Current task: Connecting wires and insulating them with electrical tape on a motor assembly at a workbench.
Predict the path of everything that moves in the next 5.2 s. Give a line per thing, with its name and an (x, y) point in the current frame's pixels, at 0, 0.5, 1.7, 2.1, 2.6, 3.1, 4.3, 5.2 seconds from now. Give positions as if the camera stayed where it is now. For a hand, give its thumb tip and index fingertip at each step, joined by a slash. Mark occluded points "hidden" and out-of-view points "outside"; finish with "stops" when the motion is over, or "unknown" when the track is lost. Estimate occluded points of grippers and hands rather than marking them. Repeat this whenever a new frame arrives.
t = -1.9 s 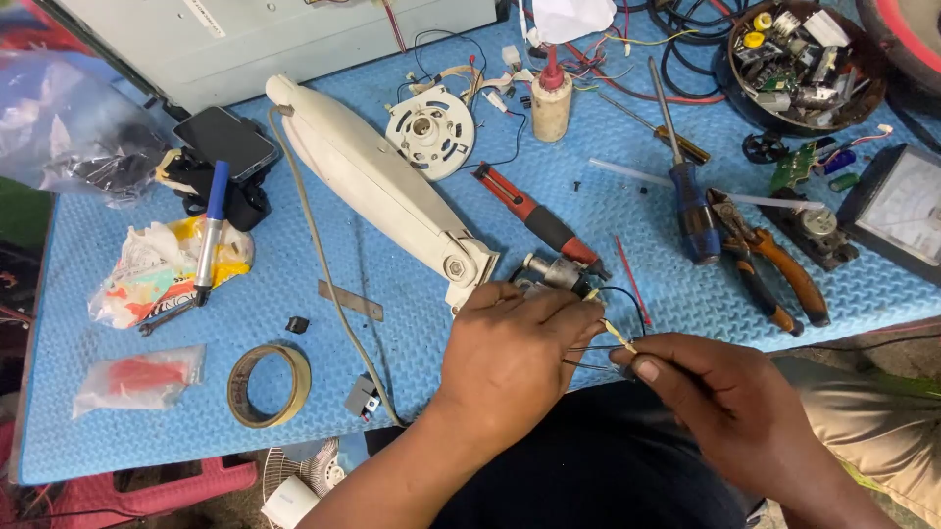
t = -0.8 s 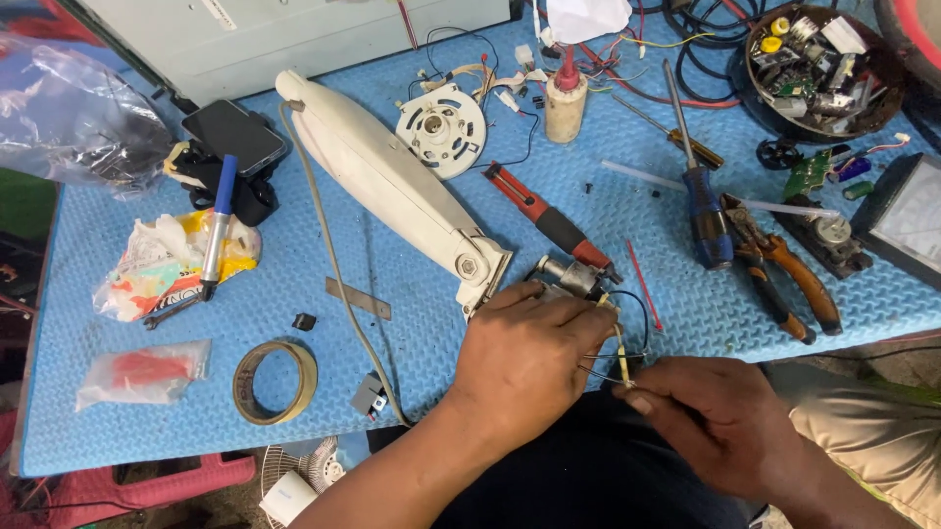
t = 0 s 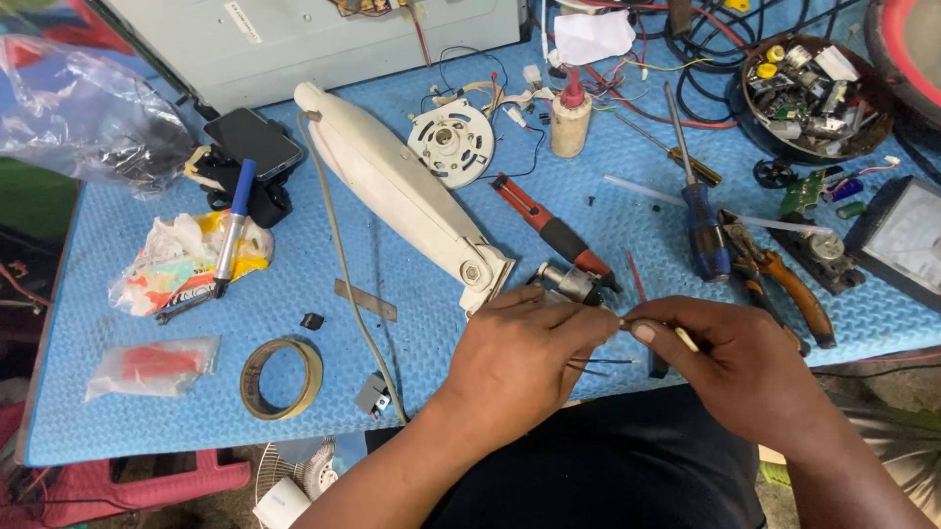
metal fan motor with wires: (562, 300) (562, 297) (556, 300) (558, 302) (560, 301) (560, 301) (564, 337) (575, 321)
black capacitor with two short leads: (659, 361) (631, 377) (715, 319) (643, 235) stops
black capacitor with long leads: hidden hidden hidden hidden (712, 355) hidden (701, 325) hidden
short cream insulating sleeve: (687, 339) (688, 354) (833, 309) (687, 203) (667, 194) stops
left hand: (596, 328)/(612, 328) (589, 333)/(593, 327) (587, 326)/(595, 325) (582, 329)/(591, 329) (592, 332)/(592, 322) (582, 323)/(584, 337) (586, 325)/(589, 302) (628, 350)/(619, 335)
right hand: (648, 338)/(624, 318) (643, 357)/(647, 388) (764, 304)/(728, 290) (656, 223)/(644, 176) (641, 357)/(634, 322) (646, 347)/(641, 325) (660, 330)/(648, 288) (666, 370)/(665, 252)

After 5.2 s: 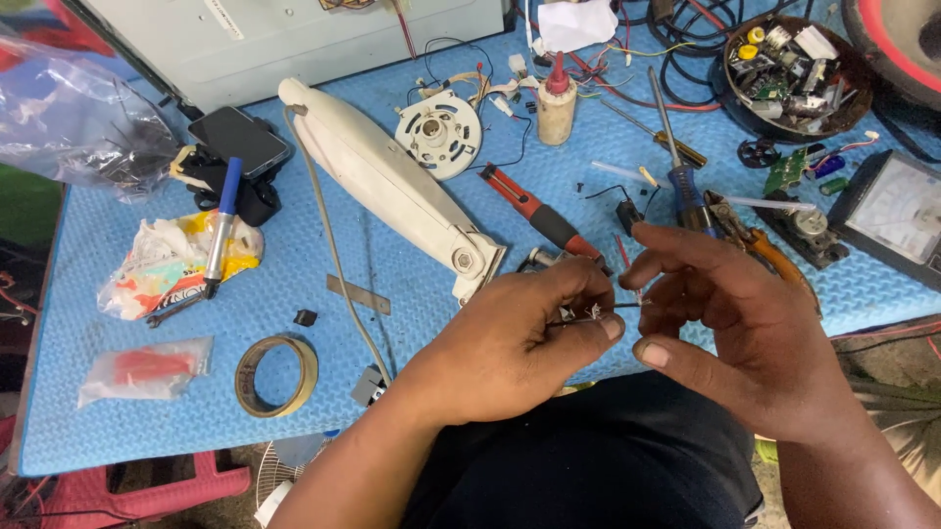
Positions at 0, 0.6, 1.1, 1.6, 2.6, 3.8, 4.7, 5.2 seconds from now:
metal fan motor with wires: (559, 301) (569, 297) (571, 320) (569, 319) (567, 297) (565, 309) (563, 324) (556, 288)
left hand: (610, 326)/(603, 313) (655, 318)/(658, 322) (603, 285)/(606, 266) (609, 289)/(619, 282) (631, 316)/(638, 302) (618, 299)/(616, 305) (612, 293)/(617, 302) (616, 319)/(625, 317)
right hand: (650, 346)/(645, 232) (688, 318)/(687, 306) (663, 324)/(668, 260) (653, 323)/(647, 301) (645, 329)/(634, 309) (643, 314)/(652, 301) (631, 312)/(628, 297) (637, 328)/(633, 335)

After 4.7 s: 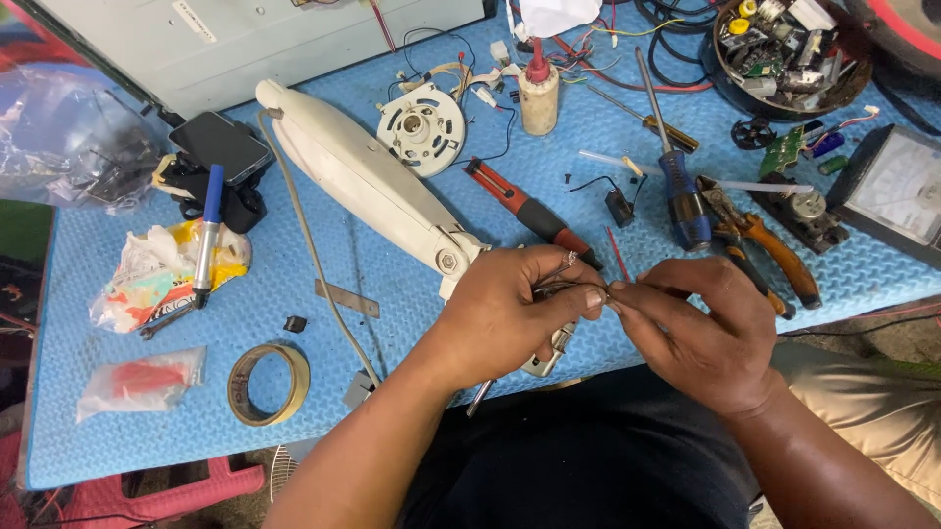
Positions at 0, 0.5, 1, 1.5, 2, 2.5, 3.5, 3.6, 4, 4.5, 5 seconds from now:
metal fan motor with wires: (547, 326) (537, 290) (544, 321) stops
left hand: (596, 292)/(602, 300) (600, 321)/(611, 317) (598, 307)/(606, 299) (601, 305)/(606, 302) (591, 306)/(595, 299) (589, 299)/(591, 303) (589, 299)/(596, 301) (590, 297)/(594, 300) (591, 302)/(603, 290) (579, 296)/(591, 284) (582, 295)/(594, 278)
right hand: (621, 308)/(617, 292) (629, 324)/(625, 330) (631, 319)/(641, 299) (620, 318)/(623, 302) (650, 309)/(612, 293) (611, 313)/(624, 301) (612, 313)/(621, 291) (610, 313)/(618, 292) (619, 309)/(605, 321) (612, 301)/(614, 284) (634, 290)/(609, 312)

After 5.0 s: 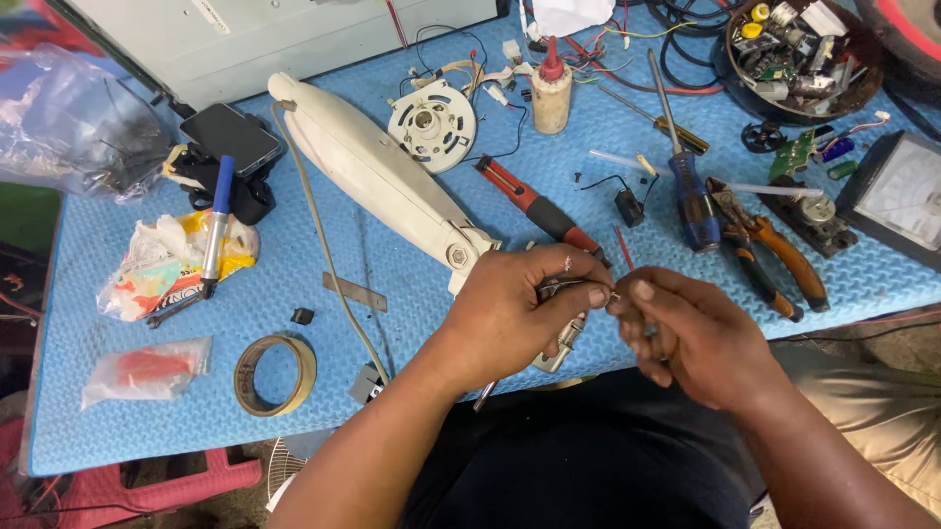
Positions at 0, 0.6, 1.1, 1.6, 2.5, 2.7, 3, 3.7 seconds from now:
left hand: (594, 291)/(606, 275) (600, 285)/(605, 289) (591, 285)/(605, 271) (595, 287)/(606, 266) (603, 267)/(631, 259) (613, 243)/(668, 226) (611, 297)/(605, 264) (635, 305)/(644, 299)
right hand: (643, 289)/(617, 311) (625, 308)/(625, 287) (618, 315)/(648, 279) (626, 283)/(624, 285) (618, 296)/(600, 283) (629, 282)/(607, 289) (665, 283)/(614, 266) (658, 314)/(654, 269)

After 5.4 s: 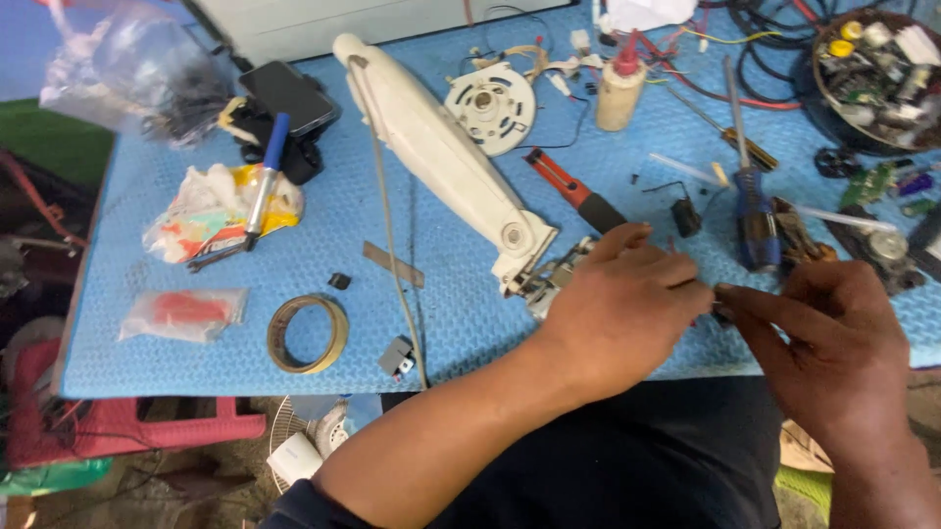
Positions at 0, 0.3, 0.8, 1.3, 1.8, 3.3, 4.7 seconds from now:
roll of yellowish tape: (307, 334) (307, 334) (306, 340) (307, 350) (347, 375) (396, 362) (429, 331)
flat metal cutter blade: (393, 264) (393, 264) (393, 264) (393, 264) (402, 258) (459, 306) (459, 324)
black capacitor with long leads: (723, 313) hidden hidden hidden hidden hidden (672, 340)
left hand: (689, 298)/(688, 309) (686, 336)/(678, 265) (366, 367)/(331, 335) (328, 383)/(312, 377) (362, 414)/(354, 394) (387, 406)/(398, 355) (432, 386)/(431, 365)

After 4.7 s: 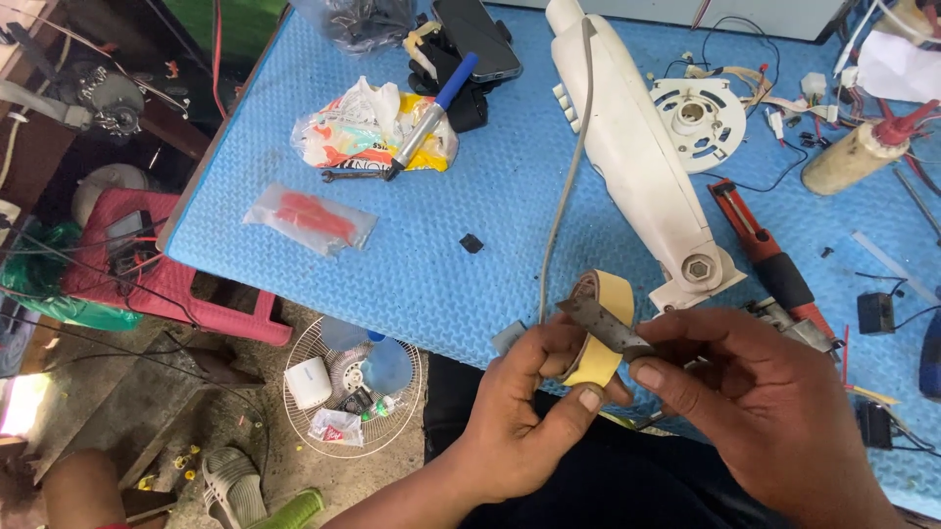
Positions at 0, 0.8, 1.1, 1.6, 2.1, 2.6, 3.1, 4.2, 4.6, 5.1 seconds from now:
roll of yellowish tape: (597, 328) (615, 315) (604, 317) (602, 317) (605, 318) (607, 319) (611, 334) (606, 331) (597, 331) (589, 325)
flat metal cutter blade: (606, 328) (621, 343) (678, 300) (612, 316) (618, 325) (611, 334) (623, 345) (647, 278) (638, 276) (636, 274)
left hand: (595, 385)/(591, 363) (626, 375)/(609, 357) (623, 369)/(608, 349) (616, 371)/(599, 346) (617, 363)/(605, 357) (622, 365)/(615, 352) (632, 372)/(627, 348) (633, 388)/(645, 334) (623, 382)/(632, 325) (614, 372)/(622, 323)
right hand: (647, 373)/(642, 332) (667, 392)/(660, 357) (700, 358)/(710, 318) (667, 363)/(658, 323) (666, 365)/(664, 335) (660, 368)/(656, 344) (682, 375)/(674, 347) (672, 337)/(678, 318) (665, 329)/(667, 316) (663, 329)/(665, 308)

